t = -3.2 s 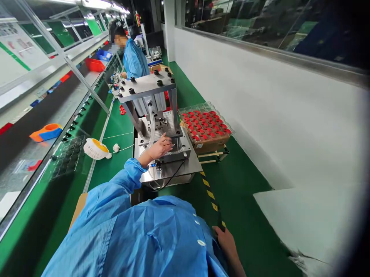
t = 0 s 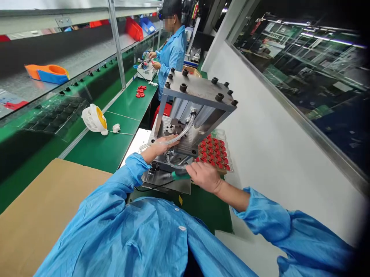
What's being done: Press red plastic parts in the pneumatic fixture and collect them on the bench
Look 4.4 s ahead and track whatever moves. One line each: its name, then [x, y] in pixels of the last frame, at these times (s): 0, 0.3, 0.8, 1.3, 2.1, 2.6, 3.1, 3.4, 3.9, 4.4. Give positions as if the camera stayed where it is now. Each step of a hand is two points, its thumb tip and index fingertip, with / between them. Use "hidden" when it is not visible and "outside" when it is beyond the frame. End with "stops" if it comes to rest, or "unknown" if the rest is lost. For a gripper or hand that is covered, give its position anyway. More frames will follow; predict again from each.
green-handled pliers: [180, 175] [182, 166] [180, 163] [186, 162] [249, 229] [272, 206] [266, 160] [264, 141] [258, 115] [237, 102]
silver hex key: hidden hidden hidden hidden [221, 211] [251, 199] [257, 155] [262, 138] [250, 115] [234, 106]
left hand: [175, 145]/[181, 142] [175, 144]/[180, 142] [176, 143]/[181, 140] [174, 140]/[178, 138] [219, 213]/[217, 216] [250, 202]/[248, 202] [259, 158]/[256, 159] [263, 141]/[263, 141] [252, 112]/[249, 115] [237, 105]/[236, 105]
right hand: [189, 167]/[190, 169] [191, 159]/[190, 162] [189, 160]/[189, 163] [198, 154]/[195, 155] [243, 237]/[244, 236] [267, 206]/[267, 210] unknown

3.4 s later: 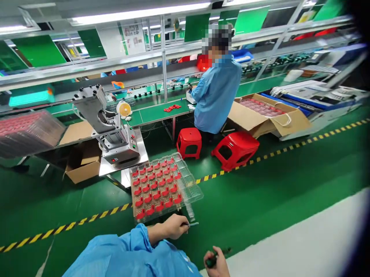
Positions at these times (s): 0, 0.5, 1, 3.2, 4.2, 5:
green-handled pliers: [216, 259] [235, 200] [264, 170] [193, 127] hidden [145, 118]
silver hex key: [192, 225] [219, 186] [252, 176] hidden hidden [144, 121]
red plastic part with white pin: hidden hidden hidden [168, 108] [122, 124] [122, 122]
left hand: [185, 226]/[187, 229] [225, 185]/[223, 187] [259, 179]/[260, 179] [167, 112]/[165, 114] [128, 126]/[123, 126] [139, 119]/[140, 121]
right hand: [210, 242]/[214, 253] [231, 204]/[227, 202] [261, 177]/[259, 180] [196, 132]/[197, 132] unknown

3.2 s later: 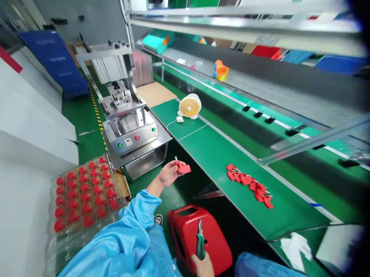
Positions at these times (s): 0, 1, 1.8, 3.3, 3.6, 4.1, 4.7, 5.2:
green-handled pliers: [200, 242] hidden [189, 132] [246, 90] [247, 91] [249, 84] stops
silver hex key: hidden hidden [180, 134] [177, 135] [179, 133] [185, 128] [193, 125] [188, 128]
red plastic part with white pin: [183, 168] [166, 114] stops
left hand: [177, 166]/[182, 164] [171, 119]/[169, 114] [179, 125]/[180, 128] [183, 126]/[180, 126] [184, 129]/[183, 129] [185, 130]/[187, 129] [192, 124]/[193, 125] [173, 145]/[174, 146]

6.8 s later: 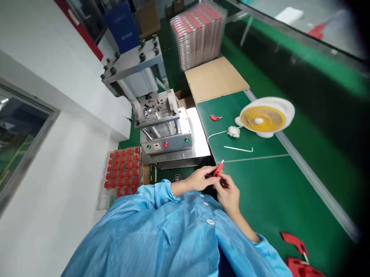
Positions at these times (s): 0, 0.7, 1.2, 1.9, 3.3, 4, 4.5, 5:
red plastic part with white pin: [219, 170] [152, 118] [153, 116] [154, 116] [155, 114] stops
left hand: [222, 181]/[224, 170] [154, 122]/[154, 117] [154, 119]/[155, 116] [154, 119]/[155, 116] [145, 120]/[144, 114] [152, 150]/[146, 143] [150, 148]/[146, 142] [153, 118]/[155, 115]
right hand: [215, 179]/[216, 174] [169, 149]/[173, 143] [171, 143]/[175, 139] [173, 143]/[175, 140] [176, 141]/[180, 139] [190, 145]/[196, 141] [191, 143]/[194, 141] [187, 123]/[193, 119]

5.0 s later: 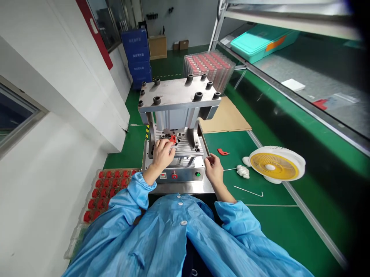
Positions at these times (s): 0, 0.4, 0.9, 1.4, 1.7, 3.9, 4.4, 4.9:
red plastic part with white pin: [172, 140] [170, 140] [169, 141] [168, 141] [168, 140] hidden [97, 231] hidden
left hand: [172, 148]/[173, 145] [177, 145]/[173, 140] [175, 144]/[172, 141] [174, 145]/[171, 140] [174, 145]/[170, 140] [95, 236]/[99, 233] [99, 240]/[104, 237] [124, 214]/[125, 210]
right hand: [205, 158]/[209, 154] [194, 146]/[197, 140] [191, 147]/[195, 140] stops

